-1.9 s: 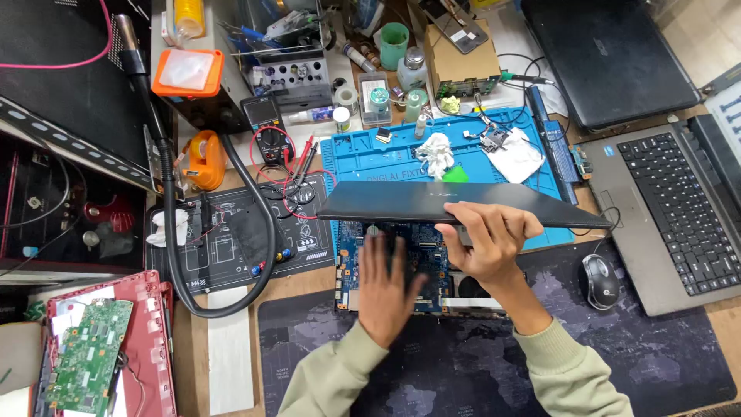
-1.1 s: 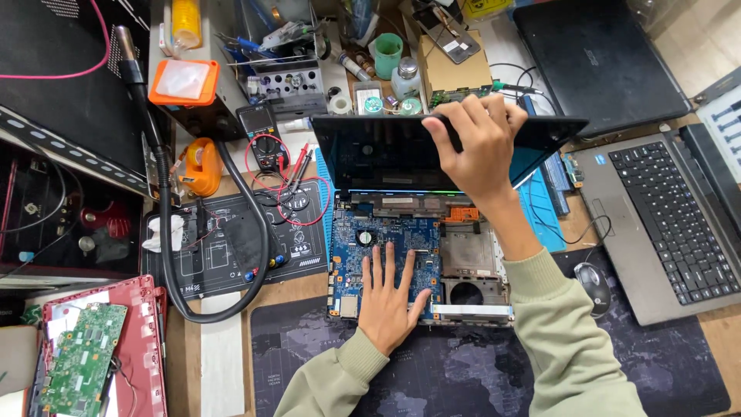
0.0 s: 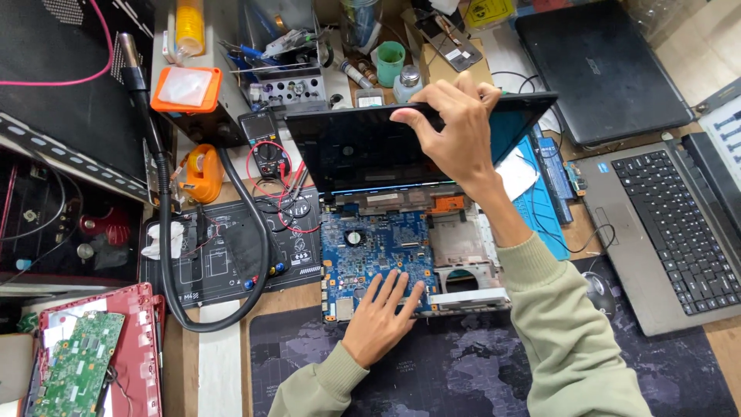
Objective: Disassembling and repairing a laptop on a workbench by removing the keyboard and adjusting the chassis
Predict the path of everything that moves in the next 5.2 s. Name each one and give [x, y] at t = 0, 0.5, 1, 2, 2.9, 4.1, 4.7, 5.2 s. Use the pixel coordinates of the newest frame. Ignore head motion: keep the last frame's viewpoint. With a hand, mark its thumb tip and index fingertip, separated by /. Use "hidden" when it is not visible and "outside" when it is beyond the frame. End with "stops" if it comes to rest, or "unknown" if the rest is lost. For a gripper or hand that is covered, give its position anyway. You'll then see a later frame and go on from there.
black laptop with exposed blue motherboard: [411, 203] [408, 207] [408, 210] [410, 185] stops
gray laptop top cover with black keyboard: [662, 234] [662, 234] [662, 234] [662, 234] [657, 234] [602, 299] [469, 304] [418, 278]
left hand: [416, 319]/[422, 283] [409, 319]/[414, 280] [428, 311]/[418, 277] [654, 240]/[663, 231] [663, 258]/[650, 247] [554, 344]/[515, 322] [447, 399]/[415, 374] [427, 361]/[446, 348]
right hand: [391, 111]/[410, 111] [388, 137]/[408, 132] [410, 153]/[420, 111] [664, 195]/[673, 191] [696, 185]/[724, 198] [609, 214]/[608, 211] [438, 229]/[439, 219] [382, 209]/[389, 207]

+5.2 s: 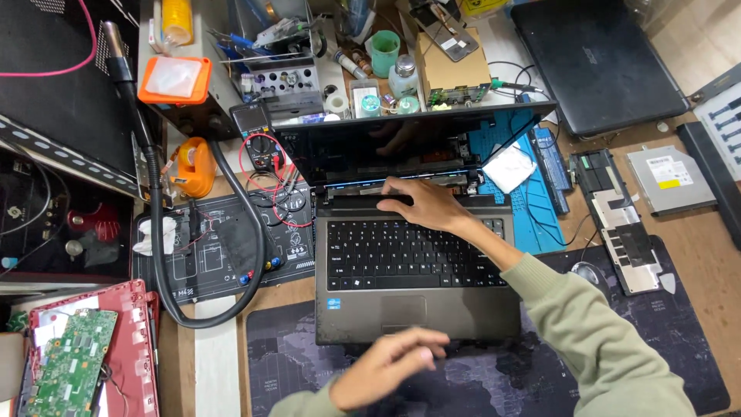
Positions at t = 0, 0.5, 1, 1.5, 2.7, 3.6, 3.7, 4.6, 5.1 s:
left hand: [428, 354]/[447, 341] [372, 250]/[376, 235] [332, 220]/[338, 209] [313, 215]/[312, 198] [318, 215]/[317, 199] [318, 215]/[313, 197] [316, 216]/[310, 196] [270, 157]/[280, 148] [291, 101]/[286, 90]
right hand: [380, 203]/[387, 201] [372, 205]/[378, 197] [386, 209]/[380, 195] [413, 161]/[422, 128] [410, 152]/[420, 116] [409, 156]/[424, 128] [407, 168]/[423, 139] [419, 212]/[426, 187] [411, 252]/[401, 250]

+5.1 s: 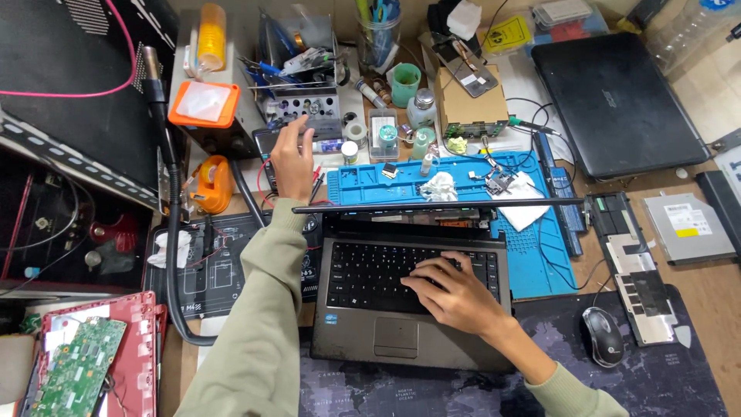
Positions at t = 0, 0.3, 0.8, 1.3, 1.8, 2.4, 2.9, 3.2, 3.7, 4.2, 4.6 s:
thin metal pry tool: hidden hidden hidden hidden hidden [505, 263] [511, 247] [507, 250] [484, 302] [459, 304] [470, 276]
left hand: [311, 128]/[307, 117] [313, 120]/[312, 120] [246, 150]/[246, 145] [345, 294]/[349, 288] [437, 298]/[445, 294] [422, 270]/[422, 256] [426, 270]/[423, 252] [431, 266]/[427, 250] [434, 249]/[425, 249] stops
right hand: [418, 286]/[408, 284] [419, 287]/[410, 286] [417, 295]/[409, 293] [379, 336]/[371, 311] [411, 333]/[415, 336] [479, 265]/[477, 262] [493, 246]/[492, 245] [488, 247]/[483, 245] [473, 274]/[460, 273] [459, 282]/[452, 284] [472, 261]/[462, 260]

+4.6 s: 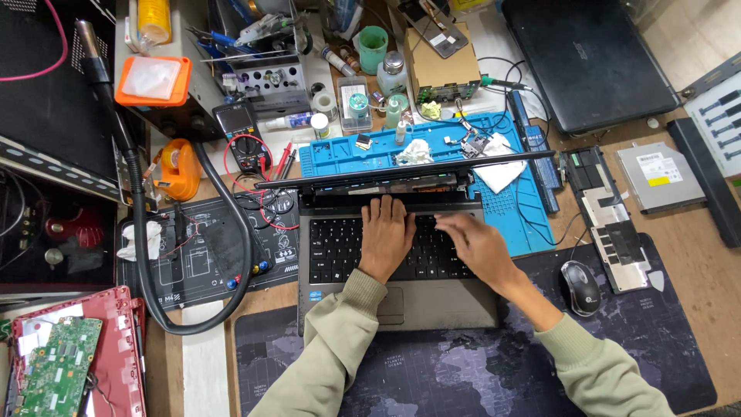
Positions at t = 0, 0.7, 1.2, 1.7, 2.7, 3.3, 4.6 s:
thin metal pry tool: [447, 240] [463, 190] [473, 209] [475, 217] [473, 216] [473, 213] [472, 209]
left hand: [412, 213]/[402, 220] [413, 215]/[403, 221] [419, 220]/[411, 219] [426, 222]/[421, 222] [424, 221]/[419, 221] [423, 222]/[419, 223] [418, 227]/[417, 219]
right hand: [448, 225]/[438, 225] [446, 202]/[442, 200] [464, 213]/[458, 212] [467, 217]/[460, 215] [467, 217]/[459, 215] [463, 215]/[454, 212] [459, 211]/[451, 208]

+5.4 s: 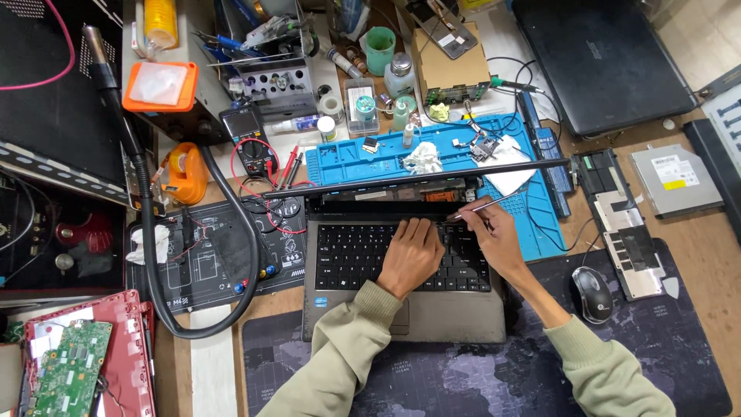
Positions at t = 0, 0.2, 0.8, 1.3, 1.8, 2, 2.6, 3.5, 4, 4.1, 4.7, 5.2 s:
thin metal pry tool: [480, 207] [483, 207] [492, 208] [549, 219] [553, 222] [558, 222] [498, 227] [501, 229] stops
left hand: [436, 237]/[433, 230] [438, 236]/[433, 227] [450, 228]/[431, 218] [468, 225]/[432, 205] [467, 226]/[433, 209] [467, 224]/[436, 215] [464, 227]/[433, 209] [372, 237]/[358, 224] [375, 228]/[359, 224] [376, 226]/[358, 225] [375, 222]/[364, 226] [374, 221]/[367, 229]
right hand: [466, 211]/[459, 212] [467, 213]/[461, 213] [475, 211]/[468, 212] [531, 216]/[520, 216] [538, 217]/[528, 217] [545, 220]/[535, 219] [498, 219]/[479, 225] [500, 225]/[481, 242] [501, 226]/[481, 239] [503, 225]/[481, 237] [499, 225]/[480, 236] [507, 221]/[484, 234]

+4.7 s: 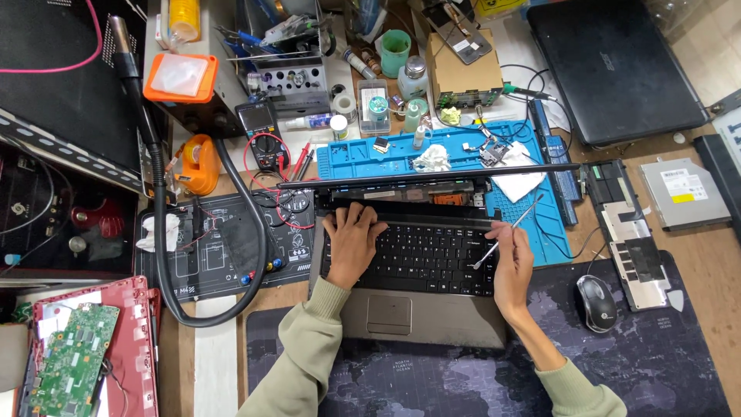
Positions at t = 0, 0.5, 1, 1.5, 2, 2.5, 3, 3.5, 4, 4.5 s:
thin metal pry tool: [508, 232] [512, 232] [498, 239] [505, 238] [486, 235] [495, 236] [493, 240] [465, 241] [380, 220] [369, 218]
left hand: [383, 222]/[372, 225] [382, 220]/[374, 228] [384, 222]/[377, 224] [359, 226]/[359, 220] [327, 231]/[341, 217] [326, 231]/[342, 225] [317, 234]/[328, 219] stops
right hand: [506, 229]/[486, 240] [514, 227]/[491, 238] [503, 228]/[482, 241] [508, 229]/[487, 244] [482, 233]/[468, 245] [491, 229]/[475, 239] [490, 239]/[474, 245] [452, 255]/[441, 258] [366, 226]/[359, 228] [357, 224]/[352, 219]

